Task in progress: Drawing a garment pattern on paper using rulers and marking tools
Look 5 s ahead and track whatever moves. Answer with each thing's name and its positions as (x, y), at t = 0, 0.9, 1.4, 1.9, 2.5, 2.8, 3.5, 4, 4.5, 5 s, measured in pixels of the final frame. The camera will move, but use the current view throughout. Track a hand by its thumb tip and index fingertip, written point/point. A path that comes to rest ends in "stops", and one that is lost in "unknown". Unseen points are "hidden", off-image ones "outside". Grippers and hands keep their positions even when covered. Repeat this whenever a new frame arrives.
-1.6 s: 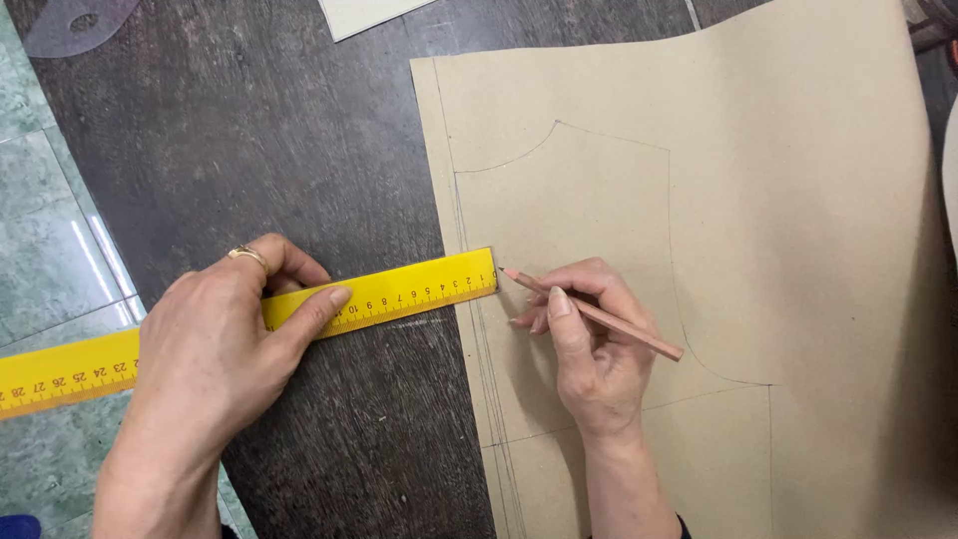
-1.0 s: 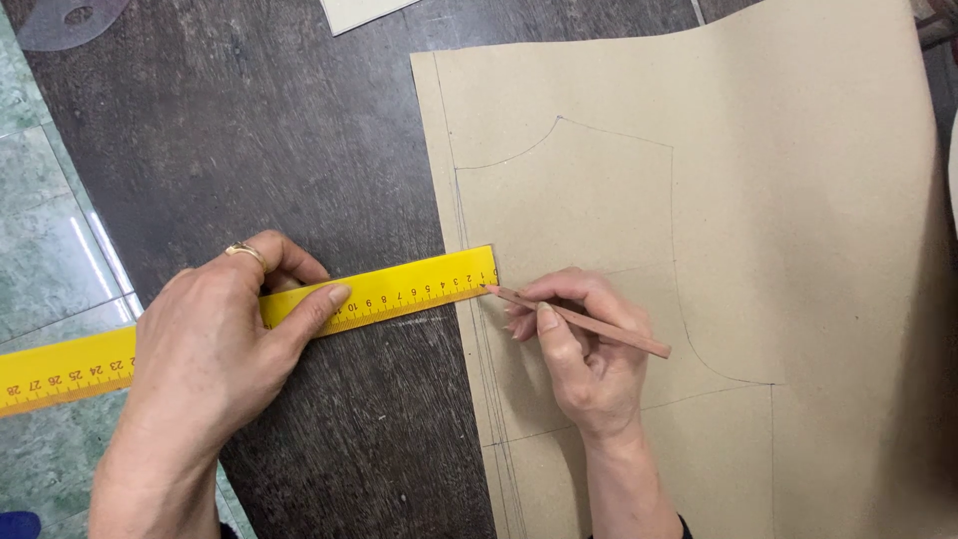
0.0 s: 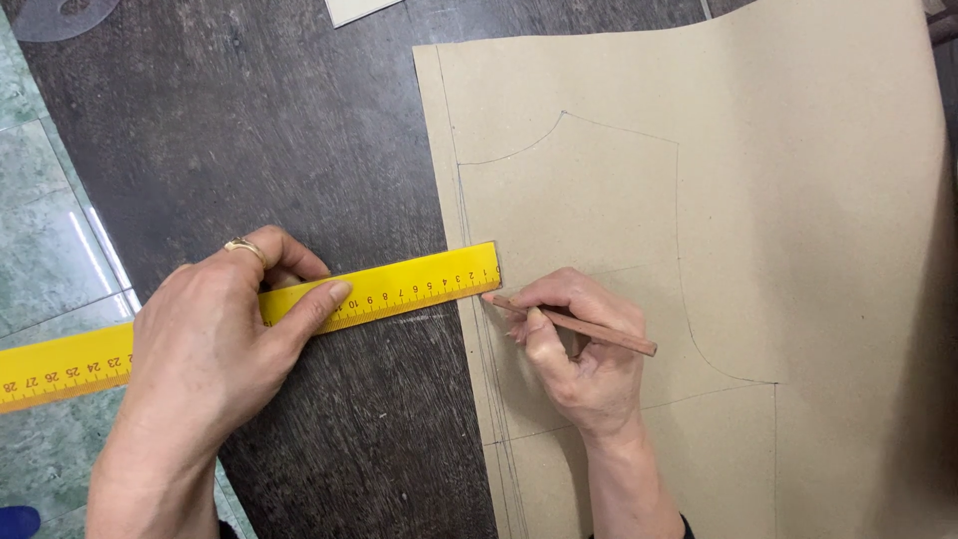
yellow straight ruler: (118, 355) (119, 352) (132, 377) (139, 381) (137, 366) (149, 341) (127, 324) (127, 317) (150, 277) (205, 1)
wooden pencil: (569, 323) (568, 322) (566, 322) (564, 321) (563, 317) (566, 313) (640, 296) (636, 292) (567, 274) (514, 350)
left hand: (337, 289)/(314, 293) (337, 287)/(314, 294) (333, 264)/(305, 264) (289, 220)/(265, 232) (276, 181)/(256, 207) (290, 174)/(272, 190) (309, 179)/(292, 194) (317, 182)/(300, 197) (377, 222)/(358, 219) (475, 261)/(497, 226)
right hand: (528, 310)/(510, 308) (530, 314)/(509, 308) (527, 312)/(511, 310) (525, 308)/(510, 307) (529, 311)/(513, 309) (526, 306)/(511, 308) (620, 271)/(595, 244) (622, 273)/(595, 253) (494, 288)/(532, 229) (448, 348)/(490, 315)

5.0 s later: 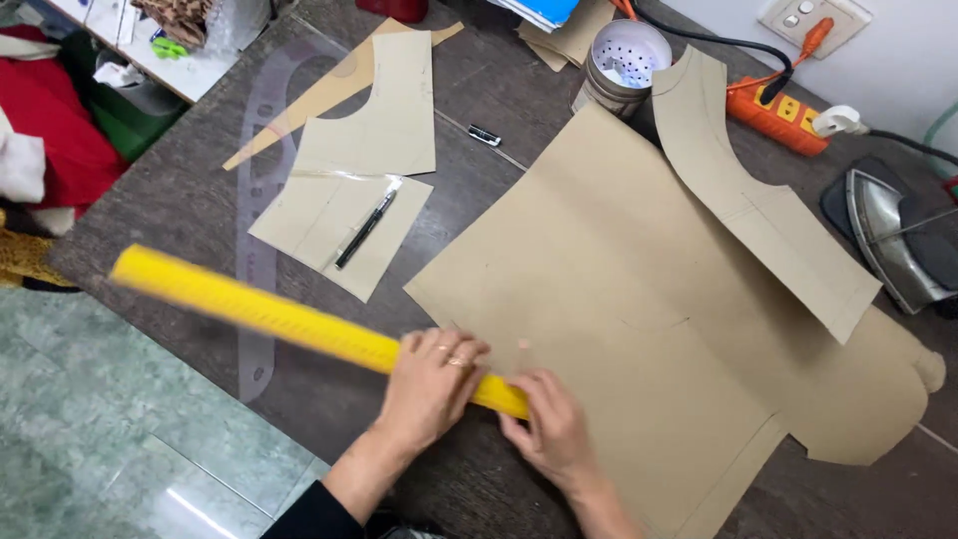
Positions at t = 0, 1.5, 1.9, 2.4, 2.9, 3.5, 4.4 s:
yellow straight ruler: (314, 331) (716, 404) (706, 426) stops
wooden pencil: (530, 389) outside outside (617, 428) (654, 465) (657, 486) (649, 483)
clear French curve ruler with pink markings: (259, 202) (188, 287) (327, 243) (502, 323) (526, 345) (532, 352) (536, 361)
black marker pen: (367, 228) (367, 228) (367, 228) (367, 228) (397, 220) (378, 191) (378, 191)
left hand: (487, 367)/(487, 347) (170, 289)/(172, 288) (374, 312)/(358, 302) (558, 448)/(540, 448) (385, 244)/(399, 232) (447, 291)/(460, 263) (453, 303)/(483, 280)
right hand: (502, 407)/(509, 381) outside outside/(823, 527) (597, 412)/(595, 409) (619, 453)/(631, 445) (615, 473)/(640, 460) (604, 472)/(632, 458)

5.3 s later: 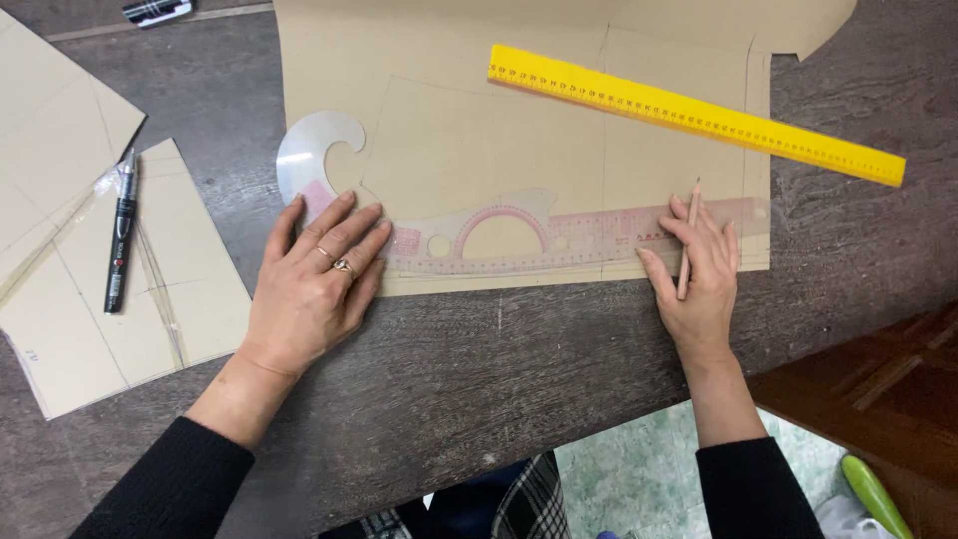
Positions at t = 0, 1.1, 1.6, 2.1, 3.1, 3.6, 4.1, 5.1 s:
wooden pencil: (690, 240) (684, 231) (682, 231) (676, 231) (663, 232) (664, 236) (657, 239) (674, 239)
clear French curve ruler with pink markings: (501, 240) (498, 235) (495, 234) (492, 234) (482, 234) (482, 235) (480, 234) (478, 241)
right hand: (638, 250)/(659, 222) (637, 243)/(654, 215) (635, 243)/(652, 215) (633, 243)/(645, 217) (619, 244)/(632, 220) (619, 246)/(632, 224) (615, 250)/(626, 227) (635, 242)/(647, 223)

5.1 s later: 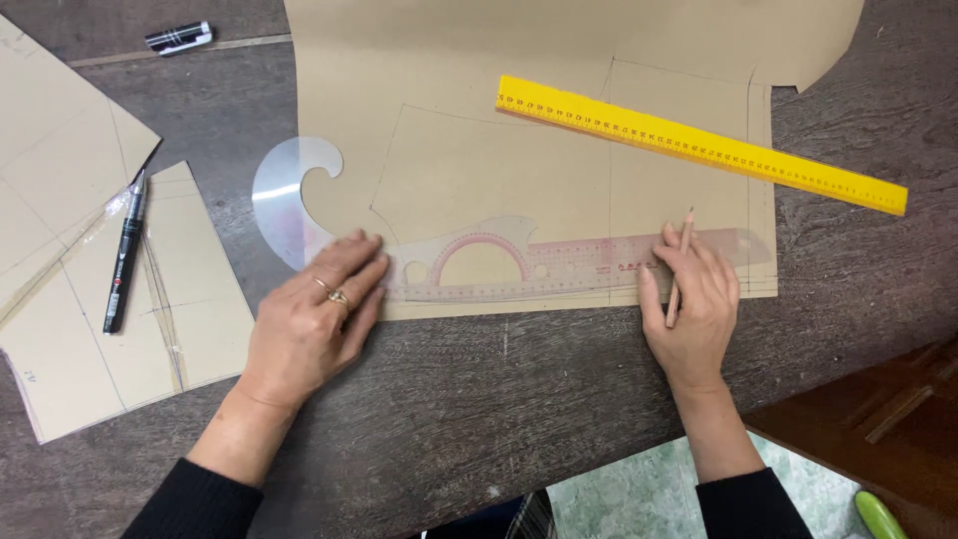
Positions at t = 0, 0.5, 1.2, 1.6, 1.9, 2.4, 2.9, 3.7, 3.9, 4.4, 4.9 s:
clear French curve ruler with pink markings: (482, 268) (511, 269) (524, 267) (524, 267) (521, 265) (516, 265) (516, 266) (510, 267) (510, 267) (514, 266) (519, 266)
left hand: (386, 288)/(393, 265) (389, 288)/(390, 258) (399, 294)/(400, 264) (395, 289)/(397, 265) (395, 288)/(396, 264) (396, 287)/(390, 260) (397, 288)/(387, 259) (404, 289)/(387, 266) stops
right hand: (640, 270)/(653, 251) (640, 275)/(649, 255) (656, 264)/(667, 237) (652, 261)/(663, 235) (649, 262)/(663, 235) (641, 263)/(656, 237) (637, 267)/(655, 238) (629, 275)/(646, 245) (628, 275)/(645, 245) (661, 267)/(651, 245) (664, 266)/(656, 243)

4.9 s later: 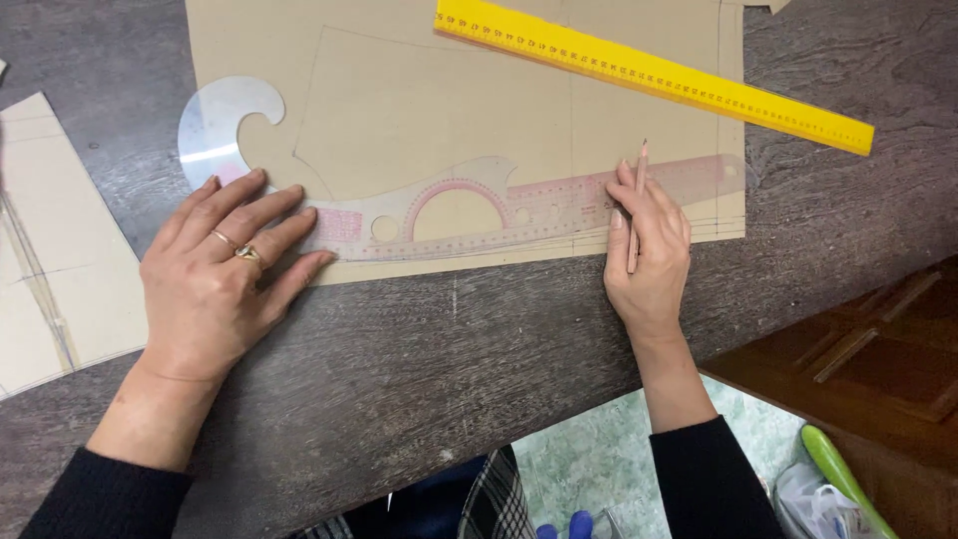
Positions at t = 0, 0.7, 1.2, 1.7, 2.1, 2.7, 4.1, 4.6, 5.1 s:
wooden pencil: (638, 207) (633, 209) (608, 219) (645, 208) (669, 202) stops
clear French curve ruler with pink markings: (458, 219) (452, 219) (425, 217) (421, 216) (414, 213) (410, 217) stops
left hand: (330, 242)/(313, 215) (330, 245)/(307, 209) (292, 211)/(283, 204) (324, 242)/(321, 212) (294, 235)/(298, 210) (307, 247)/(294, 216) (303, 237)/(292, 207) (307, 246)/(292, 214) (307, 246)/(290, 216)
right hand: (618, 215)/(610, 189) (609, 216)/(603, 192) (577, 236)/(575, 205) (596, 219)/(615, 189) (619, 208)/(646, 185) (617, 207)/(640, 192) stops

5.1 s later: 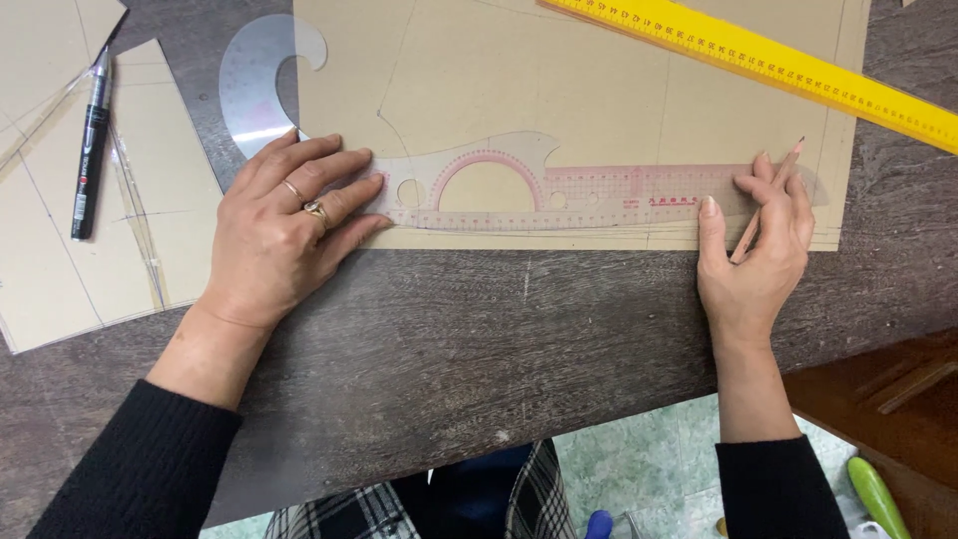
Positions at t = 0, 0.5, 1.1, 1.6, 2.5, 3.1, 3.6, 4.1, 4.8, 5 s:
wooden pencil: (766, 201) (760, 200) (764, 199) (765, 199) (765, 200) (769, 201) (775, 202) (780, 203) (914, 272) (893, 256)
right hand: (710, 203)/(737, 187) (702, 207)/(730, 187) (705, 203)/(733, 185) (709, 203)/(737, 185) (708, 203)/(734, 186) (712, 203)/(738, 185) (719, 204)/(743, 188) (766, 215)/(752, 185) (906, 264)/(897, 240) (883, 247)/(865, 229)

